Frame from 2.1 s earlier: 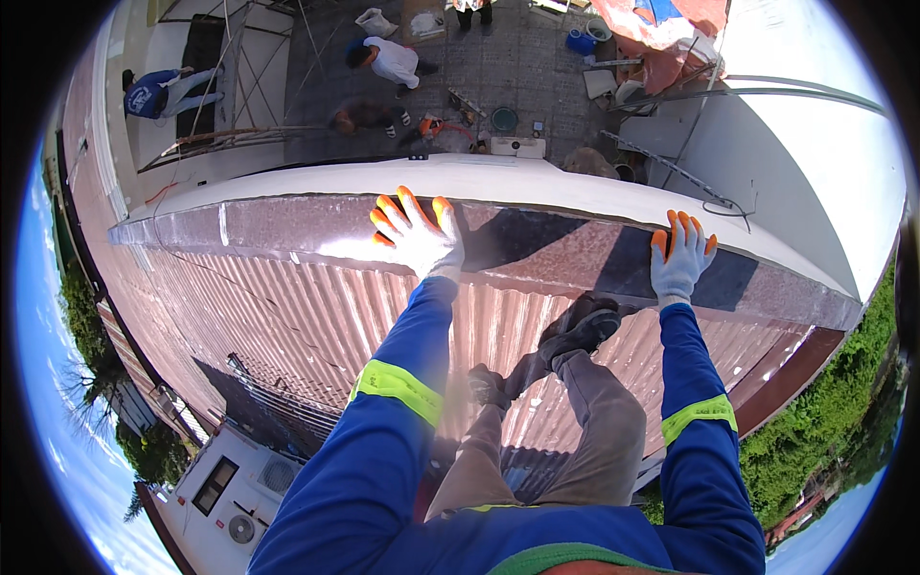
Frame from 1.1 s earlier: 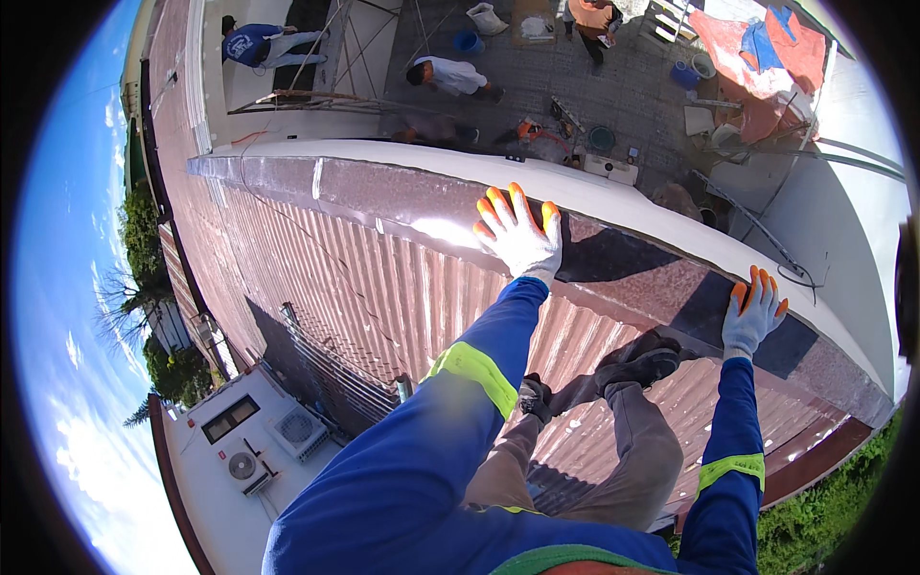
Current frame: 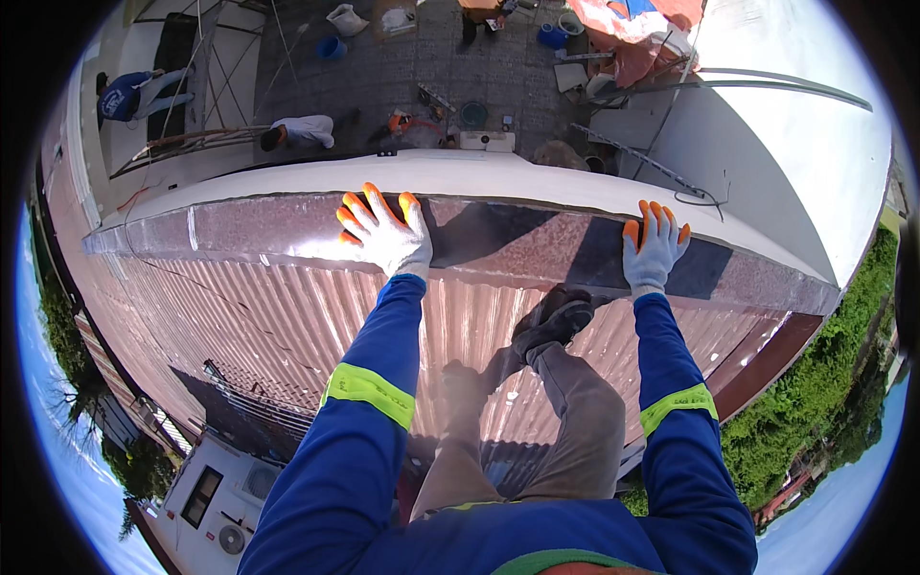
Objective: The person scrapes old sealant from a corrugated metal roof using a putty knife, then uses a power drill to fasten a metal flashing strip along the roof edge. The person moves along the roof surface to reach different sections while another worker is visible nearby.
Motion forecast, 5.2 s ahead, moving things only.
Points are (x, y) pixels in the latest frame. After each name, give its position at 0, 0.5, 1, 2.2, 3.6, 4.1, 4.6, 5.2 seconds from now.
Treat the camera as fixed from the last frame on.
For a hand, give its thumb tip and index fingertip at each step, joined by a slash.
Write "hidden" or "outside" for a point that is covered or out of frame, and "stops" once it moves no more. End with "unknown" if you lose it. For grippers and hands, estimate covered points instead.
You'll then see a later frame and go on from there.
left hand: (406, 198)/(365, 185) (406, 198)/(364, 185) (406, 198)/(365, 186) (410, 197)/(367, 185) (426, 225)/(391, 208) (442, 497)/(449, 499) (493, 541)/(503, 536) (280, 574)/(278, 574)

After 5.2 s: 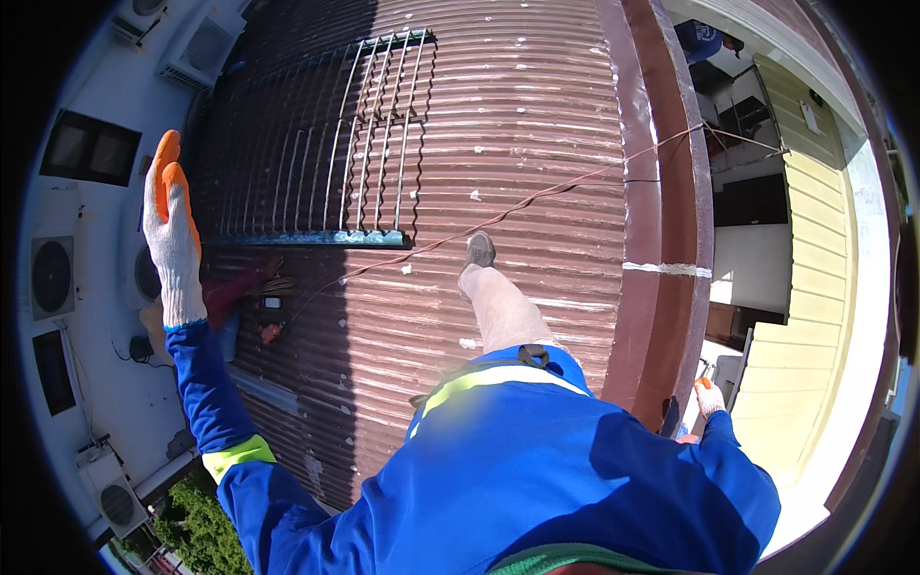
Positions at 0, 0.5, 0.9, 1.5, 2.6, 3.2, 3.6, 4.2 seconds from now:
left hand: (186, 196)/(173, 176) (392, 318)/(385, 325) outside (413, 4)/(404, 17) unknown
right hand: (690, 389)/(688, 391) (707, 221)/(704, 226) (611, 108)/(608, 115) (597, 12)/(596, 20) outside outside outside outside

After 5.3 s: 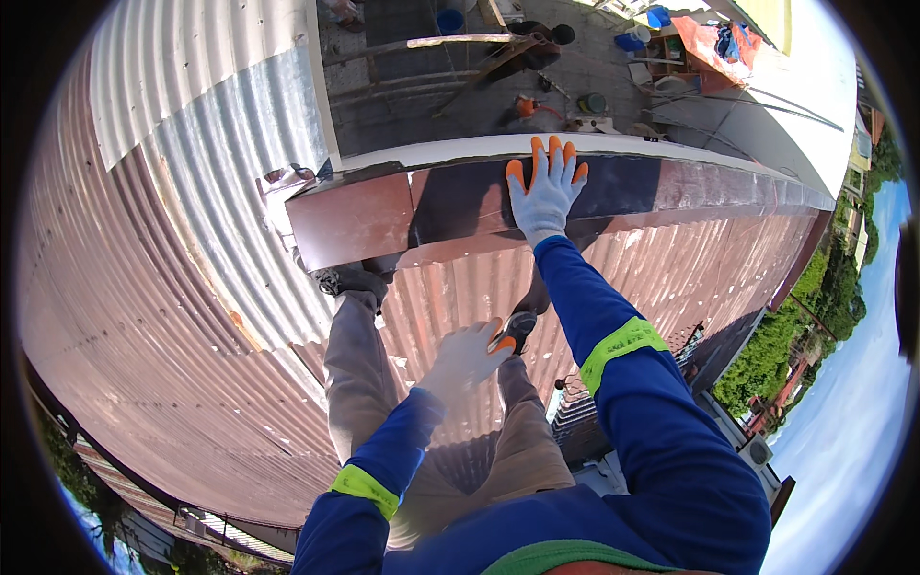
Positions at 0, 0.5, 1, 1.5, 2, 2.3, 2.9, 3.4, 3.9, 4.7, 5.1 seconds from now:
left hand: (511, 344)/(496, 321) (509, 341)/(495, 317) (507, 344)/(493, 316) (505, 345)/(492, 319) (505, 345)/(492, 315) (505, 344)/(493, 315) (446, 286)/(424, 241) (391, 186)/(364, 152) (395, 187)/(370, 152) (737, 115)/(677, 3) (671, 105)/(633, 74)

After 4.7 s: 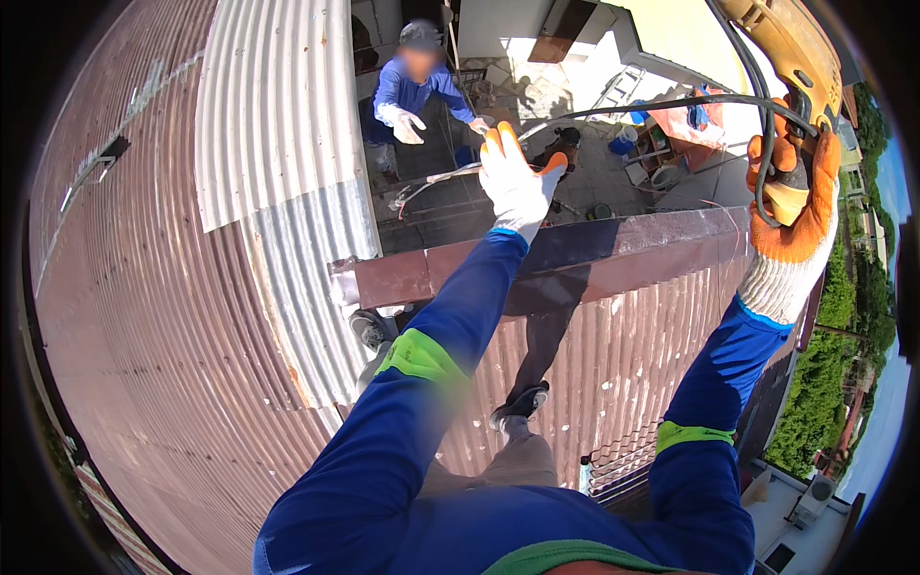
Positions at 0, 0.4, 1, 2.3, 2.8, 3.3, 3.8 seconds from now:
yellow corded power drill: (793, 72) hidden (703, 504) (623, 492) (630, 496) (675, 453) (724, 460)
left hand: (556, 162)/(503, 128) (523, 174)/(508, 168) (639, 178)/(631, 171) (654, 424)/(651, 412) (633, 405)/(640, 393) (674, 420)/(651, 438) (734, 433)/(726, 444)

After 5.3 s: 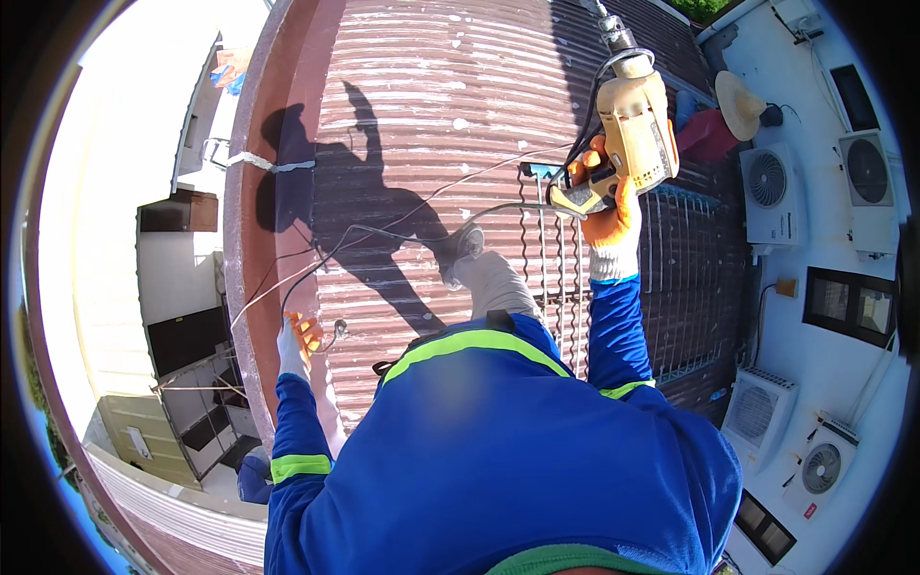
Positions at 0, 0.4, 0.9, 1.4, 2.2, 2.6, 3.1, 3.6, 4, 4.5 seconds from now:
yellow corded power drill: (632, 129) (734, 67) (603, 62) (590, 18) (666, 83) (676, 101) (667, 118) (658, 63) outside outside
left hand: (284, 312)/(299, 313) (195, 362)/(220, 355) (208, 85)/(221, 92) outside outside (607, 23)/(602, 26) (602, 31)/(598, 34) (496, 7)/(490, 19) outside outside
right hand: (632, 184)/(611, 138) (733, 99)/(719, 74) (623, 73)/(622, 68) (600, 19)/(601, 32) (670, 85)/(665, 88) (680, 101)/(674, 106) (669, 119)/(667, 123) (662, 66)/(666, 70) outside outside

